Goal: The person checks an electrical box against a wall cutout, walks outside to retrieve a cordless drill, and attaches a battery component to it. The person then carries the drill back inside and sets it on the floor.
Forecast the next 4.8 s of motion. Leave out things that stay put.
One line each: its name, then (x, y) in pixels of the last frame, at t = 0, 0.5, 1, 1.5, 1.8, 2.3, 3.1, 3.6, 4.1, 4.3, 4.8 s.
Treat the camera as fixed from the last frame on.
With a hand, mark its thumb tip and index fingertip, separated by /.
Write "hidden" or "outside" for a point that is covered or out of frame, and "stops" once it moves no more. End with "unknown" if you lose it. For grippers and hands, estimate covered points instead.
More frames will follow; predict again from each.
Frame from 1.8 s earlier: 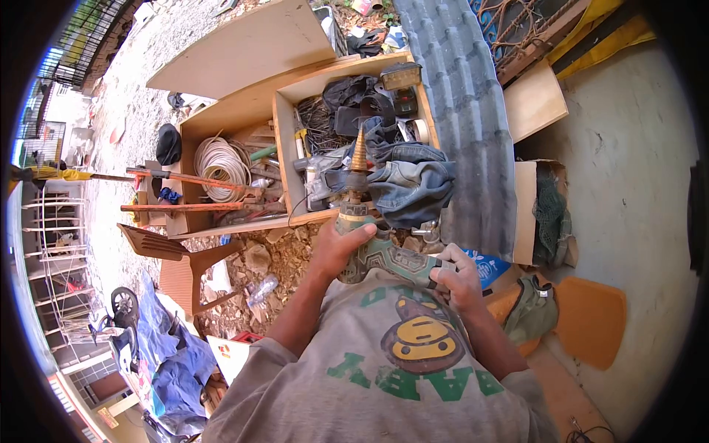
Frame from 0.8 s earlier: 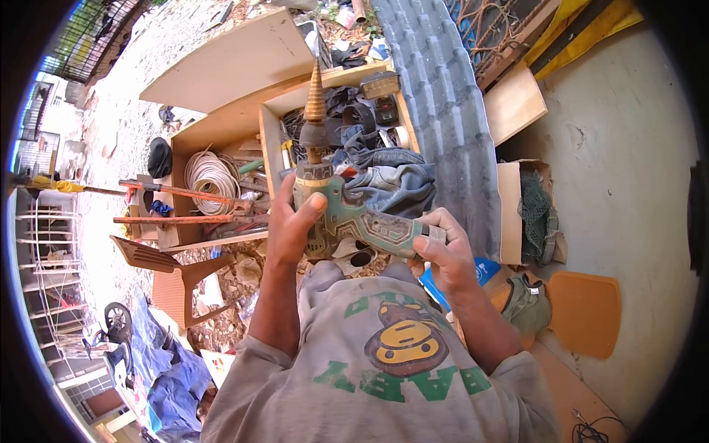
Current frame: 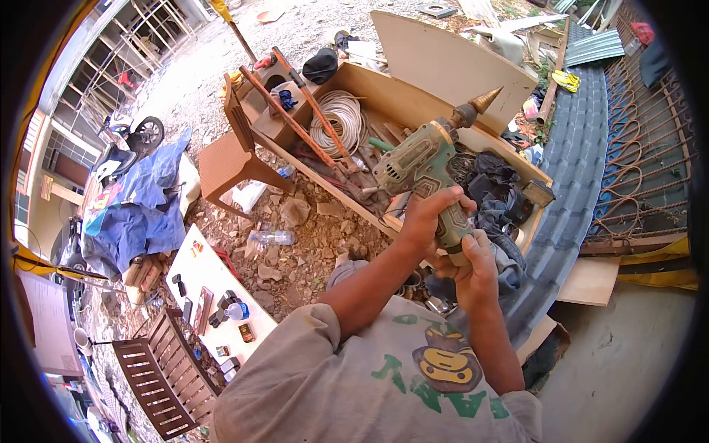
green cordless drill with step bit: (427, 164) (400, 145) (390, 148) (395, 150) (416, 144) (417, 154) (424, 148) (432, 152) (367, 179) (370, 229) (365, 277)
left hand: (453, 191)/(459, 199) (429, 164)/(435, 166) (418, 158)/(423, 162) (413, 158)/(414, 160) (439, 161)/(441, 165) (452, 163)/(442, 185) (446, 166)/(447, 174) (447, 176)/(451, 176) (378, 193)/(378, 198) (374, 240)/(373, 242) (355, 283)/(349, 286)
right hand: (469, 238)/(460, 237) (451, 201)/(448, 206) (440, 192)/(434, 197) (427, 188)/(423, 197) (448, 202)/(442, 205) (437, 217)/(463, 207) (433, 224)/(429, 205) (438, 228)/(434, 212) (509, 336)/(511, 331) (504, 359)/(501, 361) (511, 379)/(517, 382)

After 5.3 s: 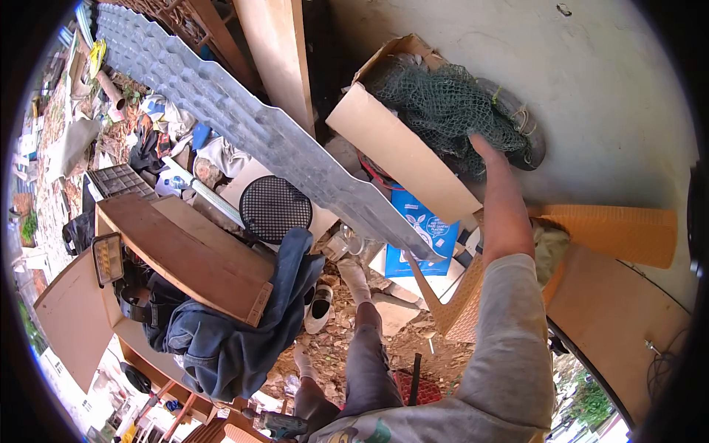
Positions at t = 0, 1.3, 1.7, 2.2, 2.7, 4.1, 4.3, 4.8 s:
green cordless drill with step bit: (282, 424) (297, 438) outside outside outside outside outside outside
brown plastic chair: (234, 433) (234, 433) (234, 433) (234, 433) (234, 433) (219, 441) (218, 440) (210, 437)
left hand: (291, 429)/(293, 429) outside/(316, 442) outside outside outside outside outside outside
right hand: (471, 125)/(475, 116) (415, 304)/(420, 302) (257, 411)/(261, 406) (236, 409)/(239, 406) (200, 432)/(202, 428) outside outside outside

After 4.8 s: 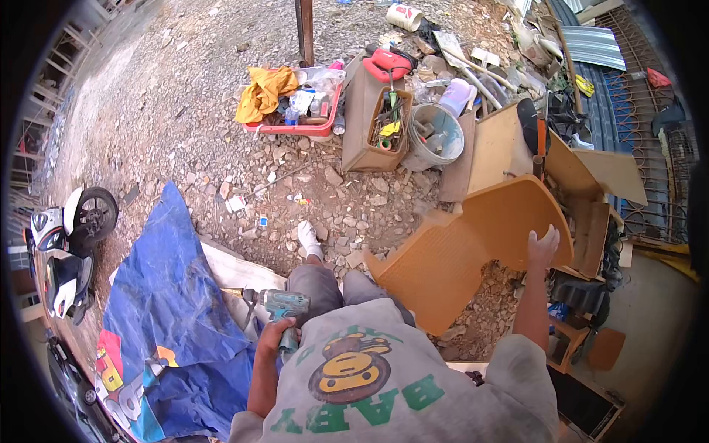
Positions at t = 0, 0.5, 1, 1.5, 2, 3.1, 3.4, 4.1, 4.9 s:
green cordless drill with step bit: (284, 306) (249, 204) (296, 194) (335, 167) (329, 142) (214, 209) (204, 244) (198, 155) (150, 141)
left hand: (291, 319)/(294, 323) (248, 217)/(250, 225) (295, 201)/(290, 210) (338, 173)/(331, 181) (329, 146)/(329, 160) (219, 214)/(221, 222) (210, 248)/(212, 257) (199, 155)/(203, 167) (146, 140)/(149, 156)
right hand: (533, 236)/(552, 228) (401, 250)/(406, 251) (501, 159)/(511, 170) (513, 186)/(514, 193) (500, 159)/(501, 160) (303, 164)/(314, 174) (309, 162)/(323, 169) (286, 120)/(294, 122) (206, 86)/(212, 84)

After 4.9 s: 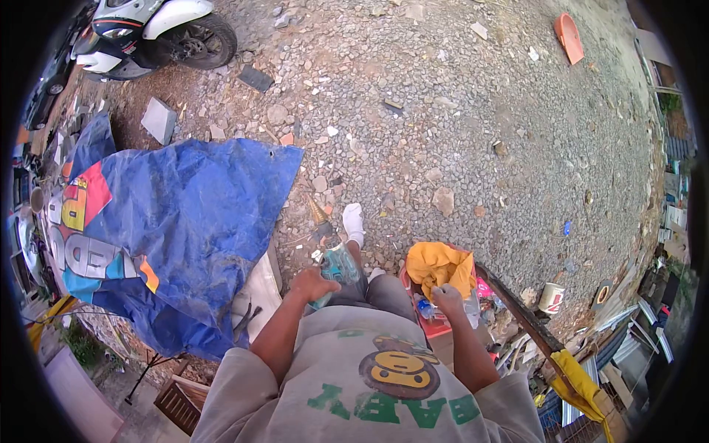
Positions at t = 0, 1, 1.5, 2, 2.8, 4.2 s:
green cordless drill with step bit: (337, 267) outside outside outside hidden hidden
left hand: (337, 287)/(318, 276) outside outside outside unknown
right hand: (436, 288)/(439, 293) outside outside outside outside unknown

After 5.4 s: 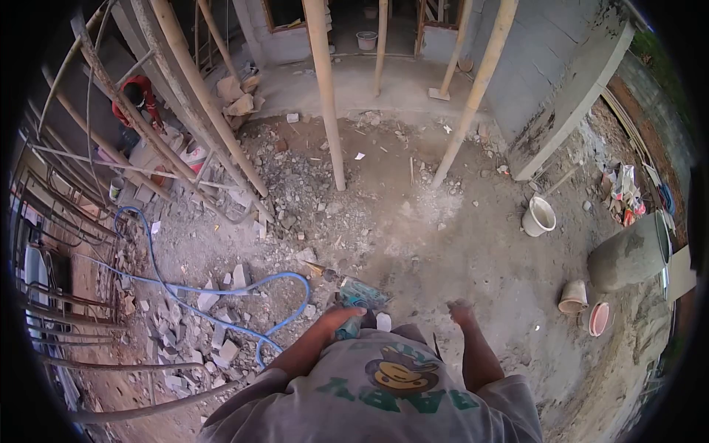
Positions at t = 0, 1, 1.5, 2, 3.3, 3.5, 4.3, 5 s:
green cordless drill with step bit: (359, 296) (402, 89) (357, 56) (319, 40) (244, 55) (243, 63) stops
left hand: (360, 312)/(358, 318) (401, 83)/(393, 91) (351, 47)/(350, 58) (307, 35)/(309, 41) (236, 56)/(239, 58) (233, 56)/(235, 57) (230, 63)/(232, 63) (234, 46)/(236, 48)
right hand: (449, 304)/(451, 308) (400, 80)/(398, 85) (351, 49)/(348, 53) (316, 34)/(315, 36) (239, 53)/(241, 53) (240, 61)/(242, 60) (240, 64)/(241, 64) (246, 51)/(247, 54)

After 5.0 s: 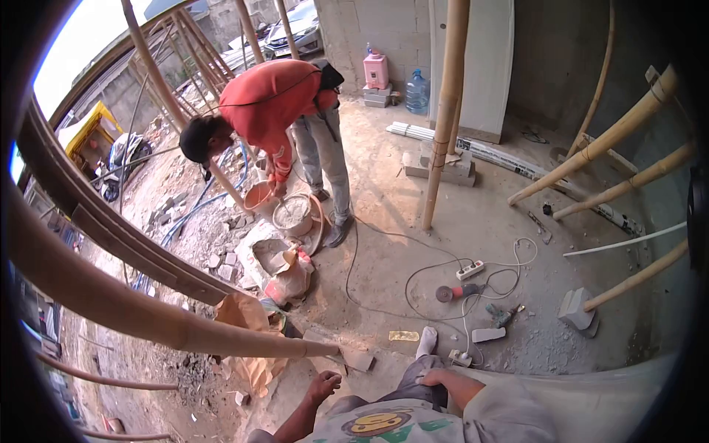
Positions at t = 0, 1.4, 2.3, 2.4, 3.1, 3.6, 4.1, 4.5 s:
left hand: (339, 376)/(339, 377) outside (124, 431)/(126, 431) (118, 427)/(121, 427) (85, 353)/(86, 354) (85, 320)/(86, 321) (79, 279)/(80, 280) (79, 269)/(80, 271)
right hand: (413, 383)/(417, 379) (169, 422)/(173, 419) (122, 402)/(125, 399) (108, 396)/(111, 395) (110, 349)/(111, 347) (80, 279)/(82, 279) (104, 280)/(105, 280) (92, 241)/(94, 241)

